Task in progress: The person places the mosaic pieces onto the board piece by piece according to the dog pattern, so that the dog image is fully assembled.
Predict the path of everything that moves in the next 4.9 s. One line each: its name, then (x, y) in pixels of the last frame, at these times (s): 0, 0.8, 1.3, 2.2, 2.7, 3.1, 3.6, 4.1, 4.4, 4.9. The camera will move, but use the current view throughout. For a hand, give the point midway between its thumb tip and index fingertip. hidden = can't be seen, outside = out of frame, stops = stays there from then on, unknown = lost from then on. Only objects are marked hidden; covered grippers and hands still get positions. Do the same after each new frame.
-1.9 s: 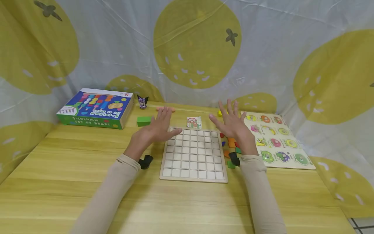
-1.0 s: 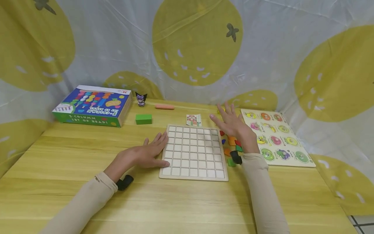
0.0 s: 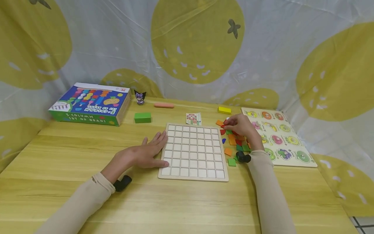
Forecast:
red quarter-circle mosaic piece: (226, 123) (225, 122) (215, 123) (181, 127) stops
right hand: (221, 127) (222, 126) (212, 121) (180, 125) (178, 125) (177, 126) (186, 122) (215, 118) (221, 123) (216, 124)

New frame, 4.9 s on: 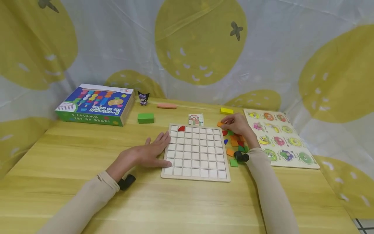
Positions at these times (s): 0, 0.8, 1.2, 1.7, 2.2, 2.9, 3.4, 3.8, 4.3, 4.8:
orange square mosaic piece: (220, 125) (222, 125) (221, 124) (207, 126) (196, 128) (189, 129) stops
right hand: (218, 125) (220, 125) (219, 121) (205, 124) (194, 126) (188, 127) (188, 127) (189, 126) (212, 120) (226, 120)

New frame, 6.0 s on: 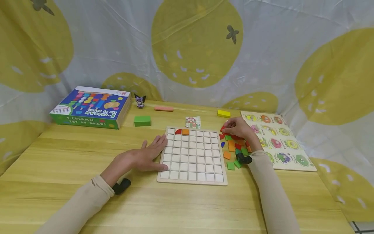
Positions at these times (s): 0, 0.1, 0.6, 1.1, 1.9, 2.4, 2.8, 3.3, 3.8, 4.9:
red quarter-circle mosaic piece: (223, 128) (223, 128) (223, 123) (220, 126) (207, 128) (194, 132) stops
right hand: (220, 130) (221, 130) (220, 126) (217, 129) (203, 128) (190, 131) (189, 132) (190, 131) (211, 120) (223, 133)

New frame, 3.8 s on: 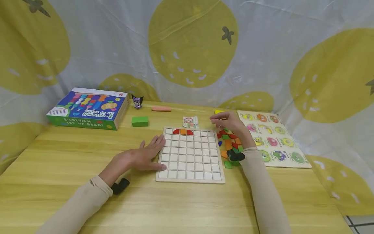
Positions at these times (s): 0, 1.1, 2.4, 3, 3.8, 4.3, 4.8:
red quarter-circle mosaic piece: hidden (223, 133) (219, 130) (199, 132) (171, 137) stops
right hand: (208, 120) (220, 133) (213, 127) (196, 130) (167, 134) (164, 134) (171, 131)

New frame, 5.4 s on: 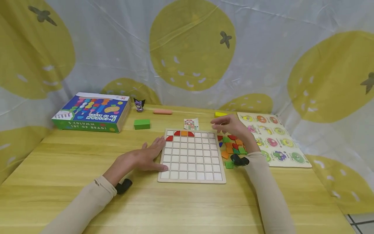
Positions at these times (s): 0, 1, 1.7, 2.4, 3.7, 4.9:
round white eye mosaic piece: hidden (236, 128) (236, 129) (238, 127) (229, 128) (228, 126)
right hand: (209, 125) (233, 129) (233, 131) (234, 130) (230, 132) (224, 129)

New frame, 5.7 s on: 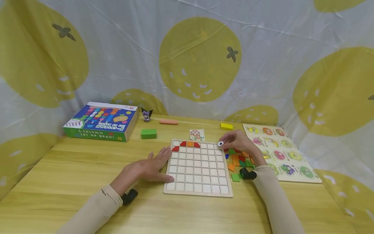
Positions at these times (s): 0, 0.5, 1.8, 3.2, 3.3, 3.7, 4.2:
round white eye mosaic piece: (221, 143) (195, 146) (183, 148) stops
right hand: (217, 145) (193, 148) (181, 150) (228, 133) (229, 135) (231, 142) (241, 150)

